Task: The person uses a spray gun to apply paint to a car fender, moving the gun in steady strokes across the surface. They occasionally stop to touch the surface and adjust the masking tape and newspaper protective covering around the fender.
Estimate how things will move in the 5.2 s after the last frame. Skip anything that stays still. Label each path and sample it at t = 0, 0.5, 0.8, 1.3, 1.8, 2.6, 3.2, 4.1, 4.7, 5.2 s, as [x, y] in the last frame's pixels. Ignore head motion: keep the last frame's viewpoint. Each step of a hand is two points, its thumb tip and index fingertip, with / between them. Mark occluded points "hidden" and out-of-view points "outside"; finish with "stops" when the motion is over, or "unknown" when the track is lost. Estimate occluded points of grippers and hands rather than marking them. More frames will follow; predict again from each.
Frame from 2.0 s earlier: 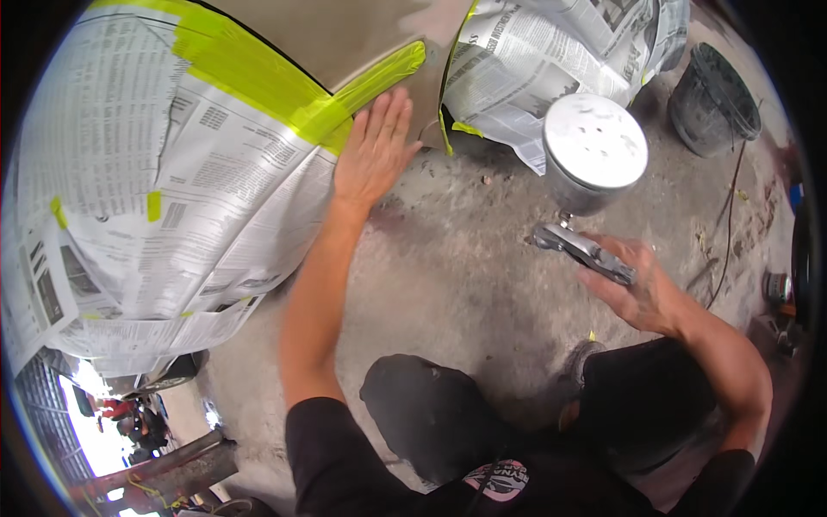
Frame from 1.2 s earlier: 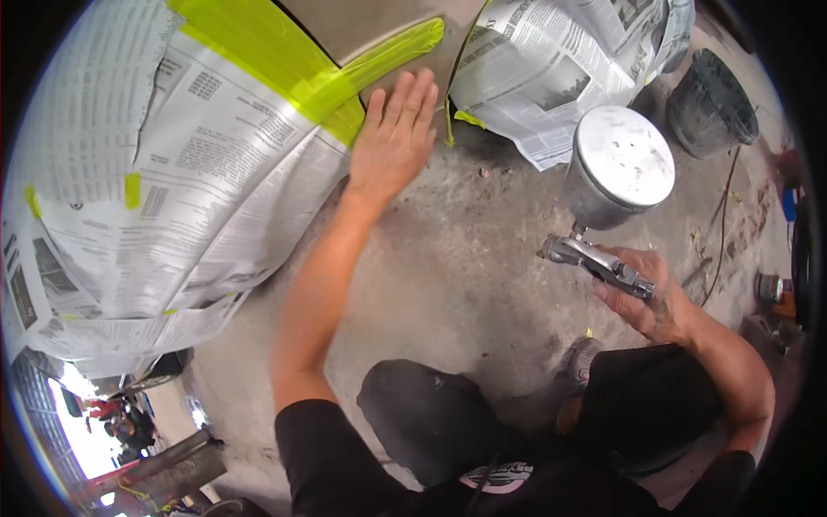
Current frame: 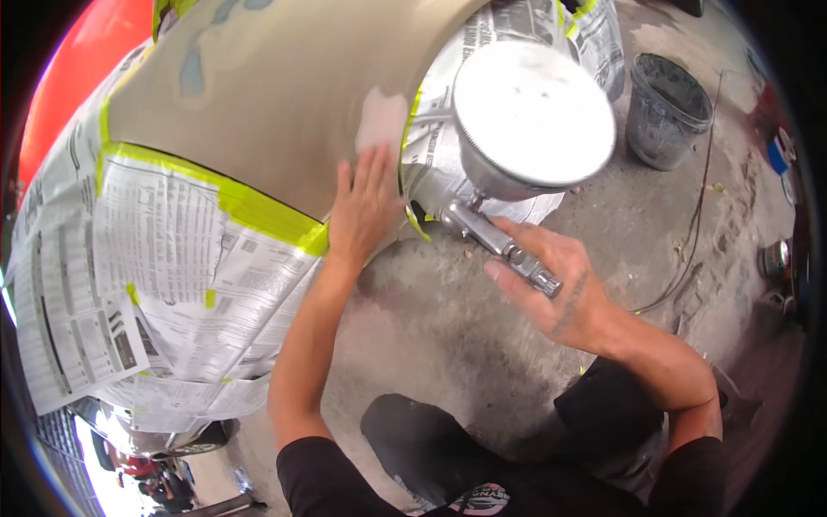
metal spray gun with paint cup: [501, 190] [537, 170] [534, 158] [568, 147] [587, 122] [558, 123] [476, 127] hidden hidden hidden
left hand: [402, 202]/[387, 154] [418, 178]/[400, 131] [406, 44]/outside [434, 104]/[413, 48] [394, 137]/[361, 89] [379, 81]/[357, 34] [237, 31]/[191, 18] outside outside outside
right hand: [500, 273]/[495, 221] [530, 252]/[531, 201] [524, 245]/[522, 194] [558, 225]/[556, 179] [580, 200]/[574, 156] [550, 205]/[543, 156] [479, 230]/[460, 165] unknown

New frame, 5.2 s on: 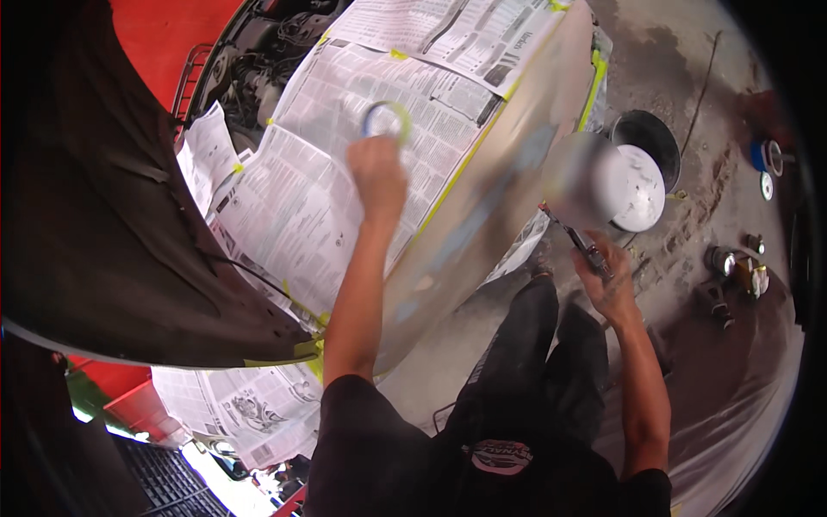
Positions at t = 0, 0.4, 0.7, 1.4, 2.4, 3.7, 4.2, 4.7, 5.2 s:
metal spray gun with paint cup: [597, 220] [582, 210] [618, 148] [647, 91] [635, 75] [636, 56] [637, 99] [629, 83] [621, 74]
roll of yellow-green masking tape: [385, 124] [343, 161] stops
left hand: [394, 154]/[395, 147] [476, 230]/[490, 198] [562, 60]/[567, 30] [577, 70]/[582, 55] [602, 154]/[599, 133] [568, 65]/[567, 43] [563, 107]/[567, 89] [569, 102]/[572, 86] [570, 91]/[569, 75]
right hand: [576, 257]/[580, 226] [580, 249]/[581, 216] [612, 193]/[616, 157] [643, 123]/[638, 108] [637, 109]/[631, 94] [642, 92]/[636, 75] [639, 133]/[635, 121] [627, 109]/[623, 100] [620, 102]/[614, 93]

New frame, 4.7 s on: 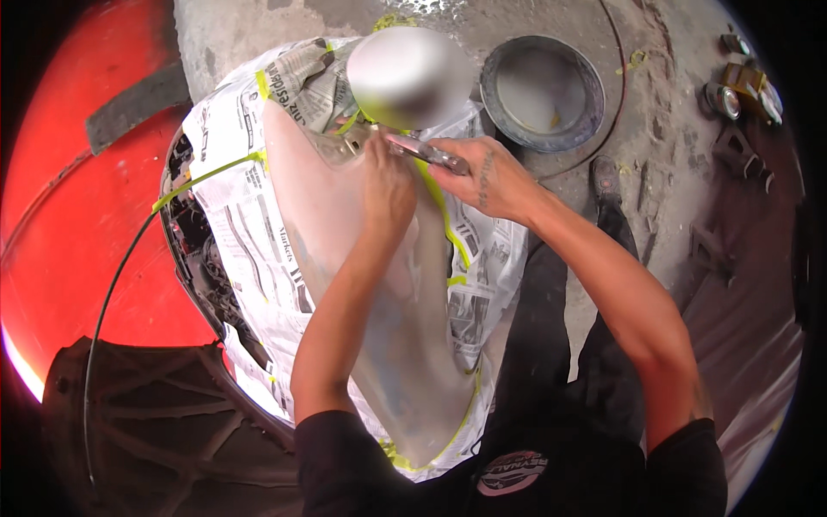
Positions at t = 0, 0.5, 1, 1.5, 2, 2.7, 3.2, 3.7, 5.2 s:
metal spray gun with paint cup: [411, 119] [399, 103] [422, 110] [440, 141] [441, 186] [449, 245] [427, 252] [374, 218] [456, 272]
left hand: [405, 165]/[394, 139] [394, 156]/[381, 131] [411, 173]/[402, 147] [412, 172]/[405, 145] [424, 221]/[422, 201] [448, 332]/[453, 299] [429, 318]/[434, 296] [381, 257]/[341, 225] [445, 296]/[440, 262]
right hand: [433, 171]/[426, 147] [423, 158]/[418, 135] [440, 159]/[436, 140] [469, 198]/[461, 173] [484, 238]/[469, 212] [494, 290]/[478, 265] [482, 296]/[455, 269] [428, 283]/[408, 237] [505, 325]/[485, 290]

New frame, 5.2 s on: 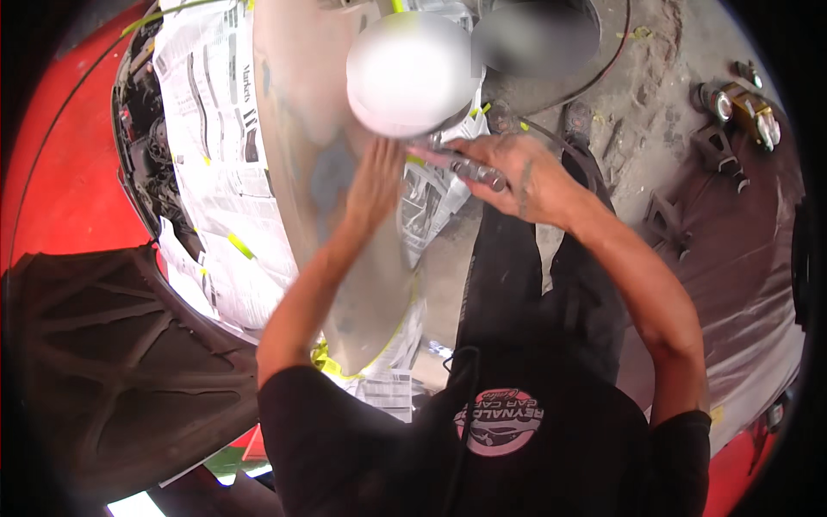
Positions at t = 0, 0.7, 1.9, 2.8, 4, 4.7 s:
metal spray gun with paint cup: [426, 123] [438, 210] [426, 303] [439, 305] [439, 297] [467, 278]
left hand: [397, 182]/[397, 146] [387, 251]/[398, 226] [385, 273]/[381, 248] [420, 272]/[421, 255] [416, 284]/[416, 270] [491, 286]/[492, 279]
right hand: [472, 187]/[454, 147] [473, 254]/[461, 224] [458, 329]/[444, 312] [452, 329]/[449, 315] [454, 317]/[451, 304] [476, 294]/[474, 282]

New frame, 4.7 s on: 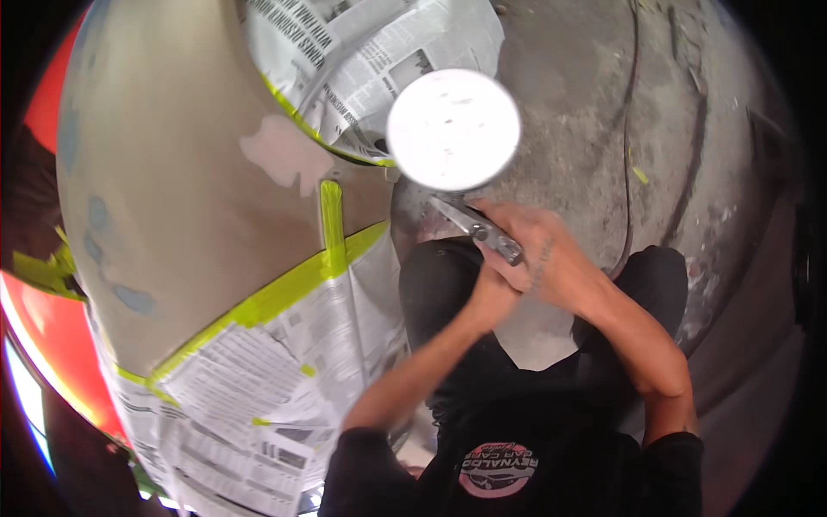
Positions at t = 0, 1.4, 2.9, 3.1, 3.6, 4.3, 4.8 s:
metal spray gun with paint cup: [459, 184] [484, 163] [467, 182] [468, 182] [481, 166] [473, 185] [469, 192]
left hand: [529, 264]/[533, 249] [559, 228]/[565, 219] [552, 232]/[549, 223] [553, 233]/[550, 224] [555, 229]/[554, 222] [555, 239]/[555, 229] [556, 240]/[554, 232]
right hand: [487, 246]/[479, 202] [503, 211]/[505, 189] [488, 219]/[487, 198] [488, 220]/[488, 198] [498, 209]/[495, 188] [496, 226]/[495, 207] [496, 230]/[492, 211]

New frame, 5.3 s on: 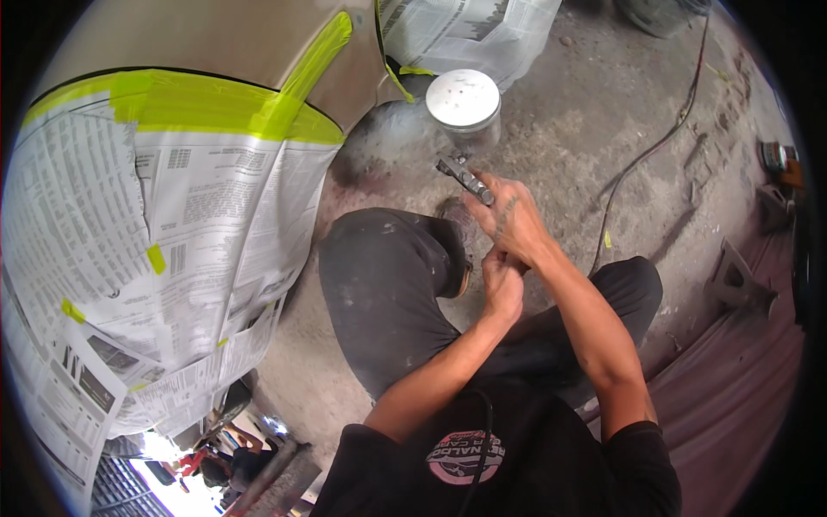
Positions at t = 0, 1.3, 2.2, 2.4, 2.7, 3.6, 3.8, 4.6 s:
metal spray gun with paint cup: [465, 146] [470, 145] [616, 148] [630, 138] [638, 137] [640, 139] [653, 141] [663, 143]
left hand: [519, 247]/[523, 241] [523, 245]/[525, 237] [570, 282]/[578, 278] [580, 280]/[592, 274] [585, 279]/[596, 269] [584, 283]/[591, 272] [589, 278]/[598, 262] [594, 279]/[605, 267]
right hand: [472, 199]/[474, 176] [474, 200]/[480, 173] [564, 232]/[586, 175] [577, 240]/[598, 189] [578, 238]/[604, 203] [582, 250]/[611, 225] [591, 230]/[618, 198] [605, 242]/[640, 174]

